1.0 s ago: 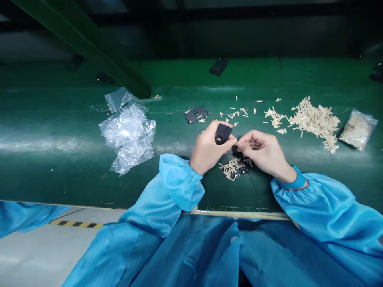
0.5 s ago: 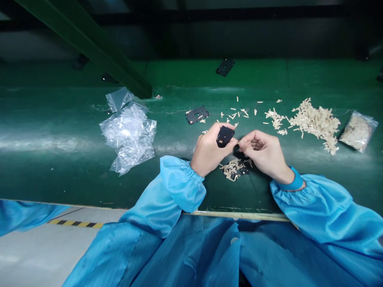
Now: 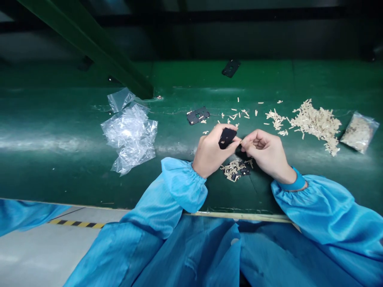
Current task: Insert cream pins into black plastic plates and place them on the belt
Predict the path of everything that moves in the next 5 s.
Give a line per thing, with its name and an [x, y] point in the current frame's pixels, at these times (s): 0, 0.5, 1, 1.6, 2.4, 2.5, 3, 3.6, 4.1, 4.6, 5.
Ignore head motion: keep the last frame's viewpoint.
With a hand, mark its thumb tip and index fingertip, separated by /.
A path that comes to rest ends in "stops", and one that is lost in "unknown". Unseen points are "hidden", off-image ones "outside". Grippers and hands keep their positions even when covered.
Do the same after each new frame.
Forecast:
black plastic plate: [227, 138] [219, 132] [222, 134] [223, 134] [222, 142] [223, 143] [222, 134] [225, 135] [227, 136] stops
small cream pin: [241, 142] [240, 142] [238, 140] [237, 142] [241, 153] [242, 155] [244, 148] [242, 146] [238, 147] stops
left hand: [236, 143]/[236, 130] [227, 136]/[227, 125] [234, 142]/[233, 129] [234, 143]/[233, 129] [239, 154]/[234, 132] [239, 158]/[235, 133] [237, 140]/[234, 126] [227, 131]/[230, 130] [230, 133]/[231, 132] [229, 135]/[232, 135] [229, 135]/[232, 136]
right hand: [240, 146]/[243, 145] [243, 147]/[244, 145] [243, 144]/[245, 140] [242, 147]/[237, 146] [248, 140]/[248, 143] [243, 150]/[245, 160] [241, 148]/[248, 150] [241, 145]/[248, 147] [238, 148]/[243, 150] stops

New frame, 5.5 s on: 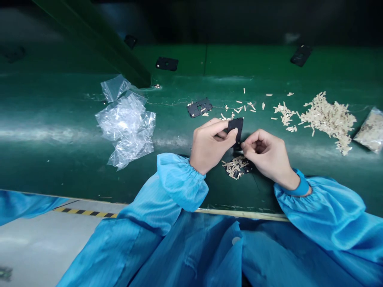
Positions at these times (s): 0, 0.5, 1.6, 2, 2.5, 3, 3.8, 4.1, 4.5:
left hand: [235, 131]/[238, 131] [234, 130]/[237, 130] [235, 129]/[237, 128] [234, 128]/[237, 127] [234, 129]/[237, 130] [234, 130]/[237, 131] [235, 125]/[235, 120] [237, 127]/[237, 122] [241, 130]/[241, 126]
right hand: [241, 147]/[247, 149] [240, 148]/[244, 149] [240, 142]/[244, 147] [239, 142]/[245, 146] [240, 143]/[245, 146] [241, 144]/[245, 146] [249, 138]/[248, 142] [246, 140]/[248, 146] [249, 143]/[250, 150]

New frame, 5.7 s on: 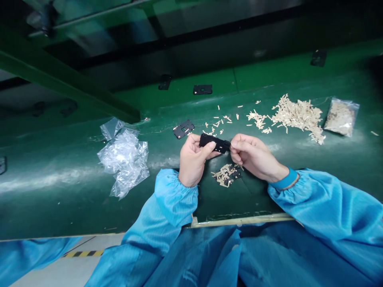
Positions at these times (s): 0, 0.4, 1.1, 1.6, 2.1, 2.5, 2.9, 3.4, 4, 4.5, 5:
black plastic plate: [215, 143] [212, 144] [213, 149] [230, 106] [267, 74] stops
black plastic plate: [203, 89] [203, 89] [203, 89] [203, 89] [223, 85] [218, 80] [207, 139] [201, 143] [203, 146] [202, 146] [207, 146]
small cream pin: hidden hidden hidden hidden hidden hidden [242, 157] [229, 139] [226, 143] [224, 149] [226, 146]
left hand: [217, 142]/[204, 142] [215, 141]/[206, 141] [221, 146]/[207, 146] [215, 139]/[211, 137] [219, 92]/[226, 81] [214, 89]/[217, 82] [208, 135]/[202, 131] [220, 139]/[213, 134] [226, 146]/[215, 136] [223, 147]/[214, 136] [222, 148]/[215, 136]
right hand: [230, 143]/[236, 149] [227, 145]/[232, 154] [230, 148]/[234, 150] [243, 119]/[244, 123] [235, 132]/[233, 131] [233, 137]/[233, 138] [244, 158]/[244, 158] [228, 141]/[232, 144] [225, 146]/[230, 148] [223, 150]/[228, 151] [225, 147]/[230, 149]

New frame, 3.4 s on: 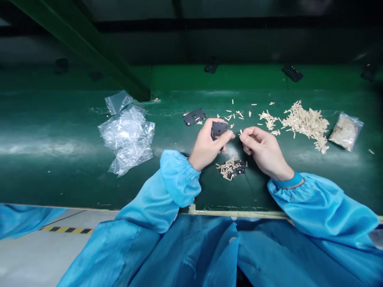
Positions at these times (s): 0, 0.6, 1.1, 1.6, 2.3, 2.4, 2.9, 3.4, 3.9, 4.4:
small cream pin: [241, 133] [237, 137] [234, 143] [236, 140] [237, 139] [236, 139] [235, 139] [234, 140] [236, 147] [238, 152]
left hand: [233, 132]/[225, 126] [237, 140]/[227, 128] [234, 141]/[226, 128] [231, 141]/[227, 128] [225, 132]/[217, 124] [229, 138]/[222, 126] [233, 140]/[226, 129] [232, 142]/[226, 127] [239, 154]/[226, 128] [238, 148]/[225, 126]
right hand: [240, 135]/[242, 139] [236, 139]/[239, 142] [234, 143]/[237, 145] [236, 140]/[239, 143] [237, 141]/[241, 142] [237, 142]/[241, 142] [239, 143]/[238, 140] [260, 126]/[258, 132] [237, 145]/[240, 158] [238, 152]/[242, 154]

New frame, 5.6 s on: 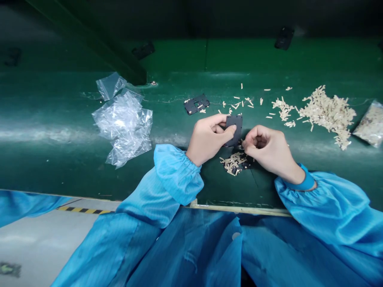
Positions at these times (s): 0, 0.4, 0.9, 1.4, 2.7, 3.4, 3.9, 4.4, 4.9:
black plastic plate: [233, 130] [234, 130] [235, 131] [235, 132] [237, 124] [241, 127] [237, 123] [238, 124] [242, 125]
left hand: [235, 128]/[237, 126] [235, 128]/[237, 125] [236, 128]/[239, 123] [239, 129]/[240, 123] [238, 122]/[235, 118] [242, 124]/[239, 121] [239, 122]/[225, 116] [238, 123]/[224, 118] [242, 122]/[224, 122]
right hand: [244, 147]/[247, 146] [244, 146]/[247, 146] [244, 146]/[246, 146] [243, 147]/[246, 147] [248, 134]/[250, 140] [250, 137]/[251, 142] [264, 117]/[260, 133] [255, 127]/[260, 138] [254, 129]/[257, 140]

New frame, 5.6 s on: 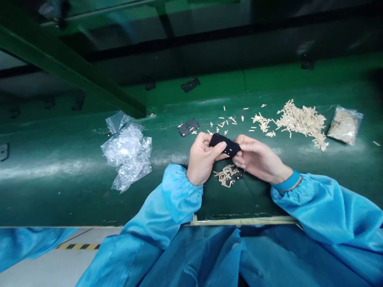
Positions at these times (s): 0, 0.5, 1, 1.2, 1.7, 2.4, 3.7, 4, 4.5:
black plastic plate: [225, 146] [221, 144] [255, 82] [255, 78] stops
small cream pin: hidden hidden hidden hidden hidden [232, 155] [226, 162] [227, 159] [230, 149]
left hand: [227, 143]/[213, 143] [223, 139]/[213, 142] [209, 129]/[208, 130] [210, 129]/[209, 132] [224, 140]/[224, 143] [233, 155]/[237, 158] [216, 135]/[217, 135] [221, 144]/[223, 142] [231, 151]/[230, 147]
right hand: [237, 146]/[242, 149] [233, 148]/[236, 145] [240, 135]/[240, 135] [232, 163]/[234, 163] [234, 166]/[236, 168] [232, 156]/[233, 154] [231, 163]/[226, 163] [231, 158]/[229, 160] [232, 147]/[233, 149]

